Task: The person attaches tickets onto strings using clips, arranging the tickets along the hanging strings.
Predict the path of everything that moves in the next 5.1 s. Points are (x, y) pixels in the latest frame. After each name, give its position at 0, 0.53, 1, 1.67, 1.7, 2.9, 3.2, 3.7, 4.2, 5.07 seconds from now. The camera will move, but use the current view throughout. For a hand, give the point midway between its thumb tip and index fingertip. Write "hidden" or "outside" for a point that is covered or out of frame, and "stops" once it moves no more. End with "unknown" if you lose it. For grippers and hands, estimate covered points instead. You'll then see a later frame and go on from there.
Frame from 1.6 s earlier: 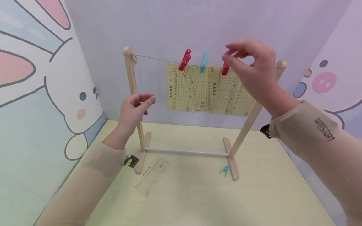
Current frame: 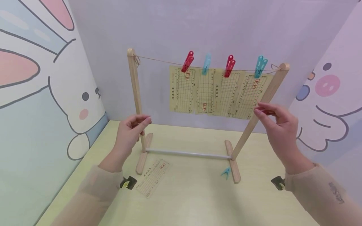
left hand: (148, 119) (148, 124) (146, 129) (144, 138) (143, 139) (143, 154) (143, 158) (144, 163) (146, 170) (149, 173)
right hand: (259, 108) (261, 122) (260, 130) (258, 142) (258, 142) (245, 161) (240, 164) (234, 169) (230, 172) (225, 178)

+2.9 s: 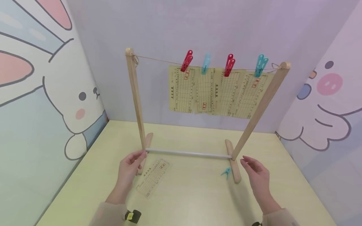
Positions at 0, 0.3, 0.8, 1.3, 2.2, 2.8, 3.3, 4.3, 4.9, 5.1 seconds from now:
light blue plastic clip: (227, 172) (227, 172) (227, 172) (227, 172) (227, 173) (228, 173) (231, 163) (219, 170) stops
left hand: (143, 154) (142, 158) (144, 163) (146, 170) (149, 173) (152, 177) (151, 178) (150, 178) (152, 181) (153, 179)
right hand: (245, 161) (241, 164) (234, 168) (230, 172) (226, 178) (225, 177) (229, 164) (222, 168) stops

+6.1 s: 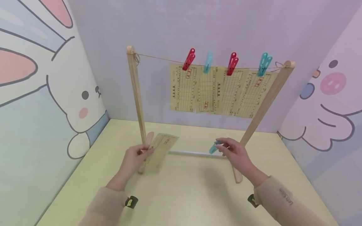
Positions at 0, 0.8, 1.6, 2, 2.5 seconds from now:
yellow paper ticket: (160, 153) (164, 128) (164, 106) (161, 95) (159, 88)
light blue plastic clip: (214, 148) (210, 121) (204, 84) (199, 66) (189, 51)
left hand: (151, 151) (154, 126) (155, 105) (152, 96) (150, 89)
right hand: (218, 145) (213, 121) (208, 79) (202, 58) (191, 41)

